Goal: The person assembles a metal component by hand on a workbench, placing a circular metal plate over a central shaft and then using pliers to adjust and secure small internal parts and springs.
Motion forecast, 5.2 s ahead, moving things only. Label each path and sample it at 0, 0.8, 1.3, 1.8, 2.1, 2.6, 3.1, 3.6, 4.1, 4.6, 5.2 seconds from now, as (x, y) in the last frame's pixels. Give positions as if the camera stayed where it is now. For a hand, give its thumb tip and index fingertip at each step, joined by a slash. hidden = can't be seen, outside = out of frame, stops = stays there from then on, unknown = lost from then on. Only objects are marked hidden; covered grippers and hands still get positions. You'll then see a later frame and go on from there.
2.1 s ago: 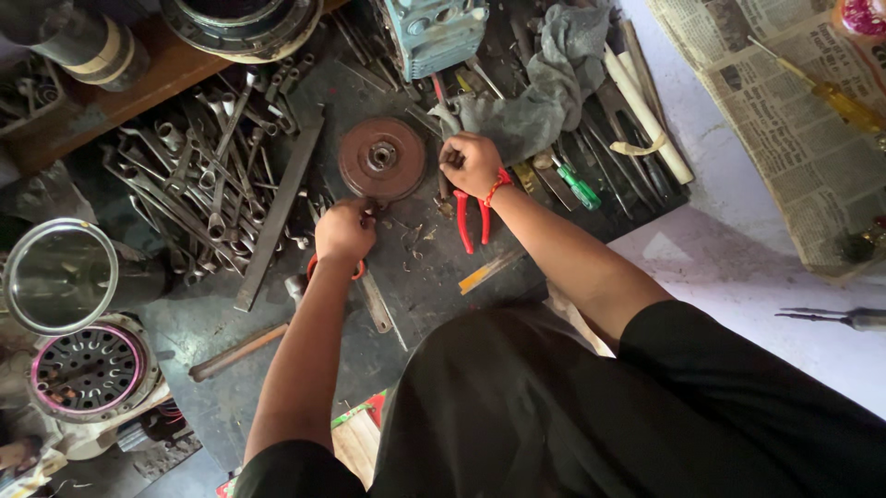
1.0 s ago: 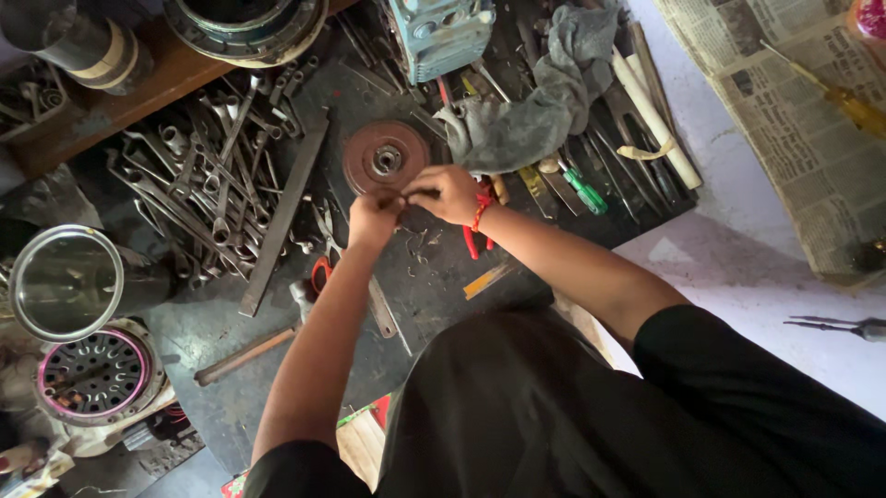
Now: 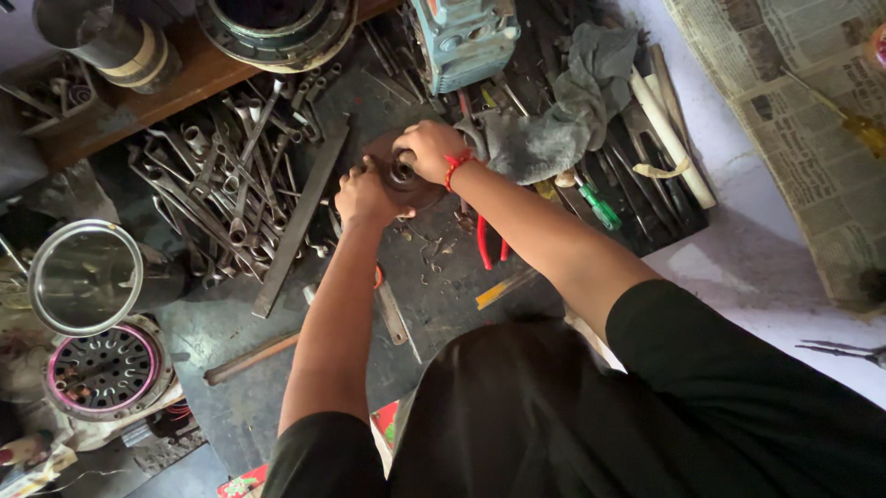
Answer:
left hand: (411, 218)/(363, 154) (410, 218)/(362, 156) (408, 219)/(361, 158) (408, 221)/(361, 157) (408, 220)/(360, 157) (408, 220)/(360, 156) (381, 171)/(370, 179) (391, 173)/(373, 176) (379, 162)/(367, 179) (383, 171)/(370, 178) (396, 176)/(372, 175)
right hand: (403, 157)/(398, 151) (399, 161)/(396, 151) (398, 163)/(400, 154) (394, 161)/(393, 153) (390, 166)/(396, 155) (387, 167)/(392, 156) (394, 169)/(394, 159) (387, 173)/(393, 153) (395, 204)/(399, 194) (397, 222)/(400, 219) (421, 171)/(419, 167)

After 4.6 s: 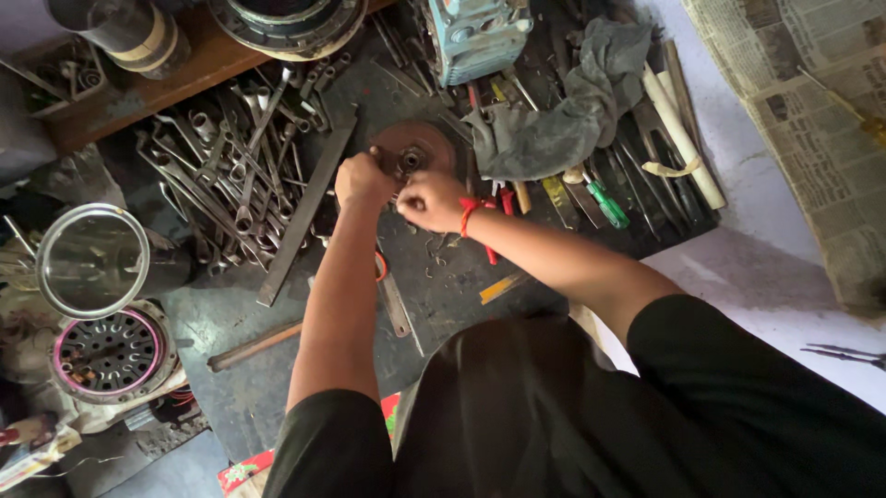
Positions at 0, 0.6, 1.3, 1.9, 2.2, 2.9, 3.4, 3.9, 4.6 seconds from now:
right hand: (404, 213)/(407, 211) (428, 163)/(427, 159) (440, 142)/(441, 148) (425, 159)/(428, 153) (415, 171)/(411, 161) stops

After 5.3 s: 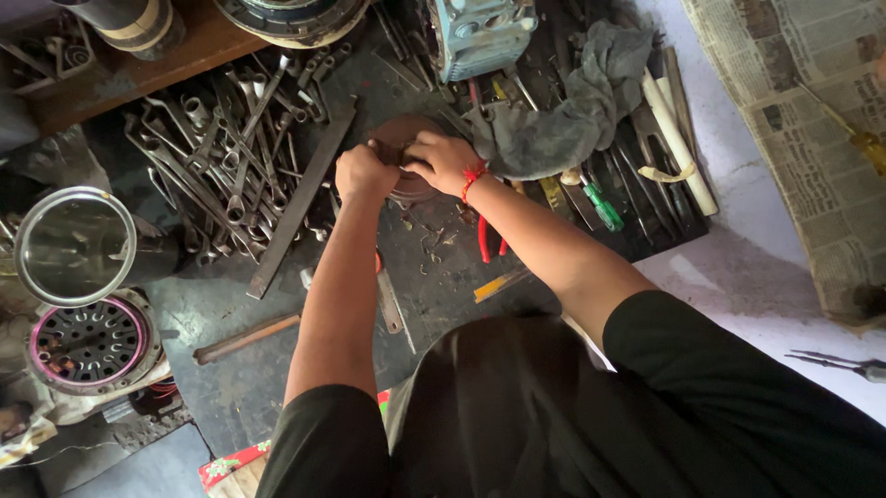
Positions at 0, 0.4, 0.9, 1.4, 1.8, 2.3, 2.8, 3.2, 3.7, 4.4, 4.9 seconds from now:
left hand: (389, 161)/(376, 163) (388, 151)/(376, 163) (388, 172)/(375, 147) (394, 194)/(380, 162) (393, 185)/(373, 169) (391, 188)/(373, 167) (386, 179)/(369, 168) (387, 192)/(369, 175) (383, 165)/(368, 165) (389, 183)/(371, 170) (381, 190)/(368, 167)
right hand: (407, 167)/(407, 158) (404, 168)/(411, 154) (410, 169)/(401, 162) (410, 173)/(405, 165) (407, 169)/(406, 157) (401, 168)/(401, 161) (403, 172)/(400, 161) (399, 174)/(406, 164) (401, 167)/(408, 157) (403, 170)/(406, 159) (399, 221)/(394, 212)

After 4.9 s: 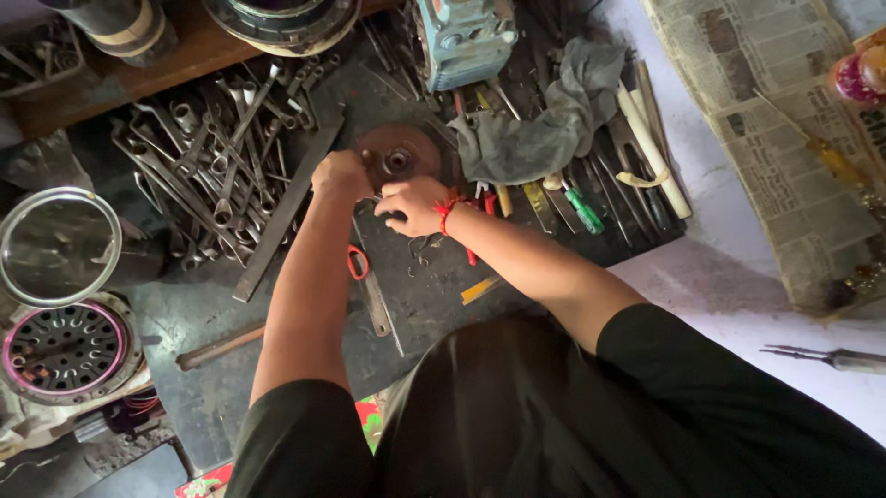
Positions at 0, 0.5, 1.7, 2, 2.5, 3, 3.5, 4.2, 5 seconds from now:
left hand: (370, 195)/(356, 173) (370, 176)/(355, 173) (378, 187)/(357, 175) (378, 188)/(357, 176) (377, 188)/(357, 176) (377, 187)/(357, 177) stops
right hand: (388, 223)/(382, 214) (386, 193)/(394, 188) (405, 156)/(405, 151) (407, 159)/(404, 155) (404, 161)/(404, 153) (401, 159)/(410, 148) (400, 157)/(409, 149) (403, 139)/(414, 136) (400, 161)/(409, 149)

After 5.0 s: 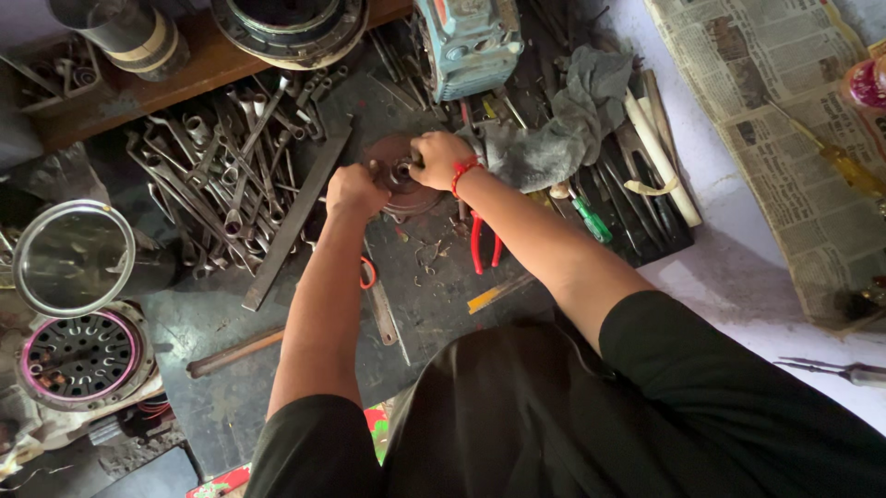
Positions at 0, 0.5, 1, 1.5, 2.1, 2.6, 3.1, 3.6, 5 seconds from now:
round rust-brown metal plate: (403, 172) (400, 172) (400, 172) (399, 173) (399, 175) (400, 174) (406, 174) (402, 174) (420, 178)
grey cloth rag: (561, 129) (561, 129) (561, 129) (561, 129) (561, 129) (561, 129) (561, 126) (578, 102) (619, 107)
cream-handled screwdriver: (559, 191) (559, 191) (559, 191) (559, 191) (559, 191) (559, 191) (559, 191) (559, 191) (479, 79)
left hand: (385, 190)/(367, 184) (386, 193)/(367, 183) (388, 192)/(369, 183) (386, 192)/(368, 182) (384, 187)/(370, 187) (382, 184)/(369, 185) (386, 185)/(379, 172) (409, 218)/(361, 158) (415, 177)/(396, 156)
right hand: (410, 170)/(419, 159) (408, 166)/(413, 157) (409, 163)/(415, 158) (410, 167)/(420, 163) (411, 171)/(420, 164) (416, 167)/(413, 164) (525, 194)/(492, 179) (568, 119)/(591, 101) (483, 79)/(473, 44)

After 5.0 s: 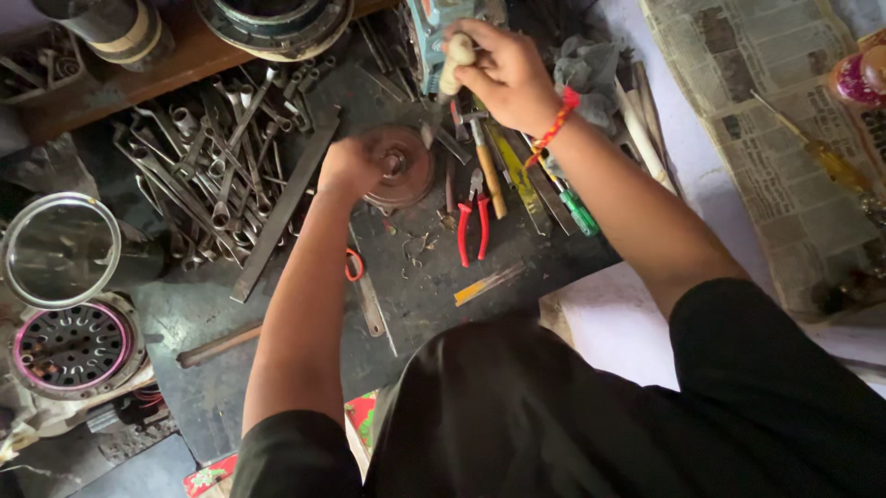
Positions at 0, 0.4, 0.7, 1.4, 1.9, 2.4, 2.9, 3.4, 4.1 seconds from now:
cream-handled screwdriver: (453, 69) (417, 80) (414, 81) (374, 112) (388, 99) (392, 96) (386, 85) (388, 80) (405, 93)
left hand: (399, 168)/(381, 147) (413, 128)/(404, 111) (410, 127)/(404, 114) (391, 139)/(381, 133) (395, 137)/(387, 128) (398, 136)/(390, 127) (415, 119)/(398, 92) (411, 112)/(397, 91) (415, 94)/(391, 64)
right hand: (460, 69)/(449, 33) (422, 77)/(410, 43) (413, 83)/(403, 51) (373, 132)/(357, 94) (385, 113)/(374, 80) (390, 105)/(380, 73) (379, 104)/(371, 61) (386, 101)/(372, 52) (389, 104)/(403, 59)

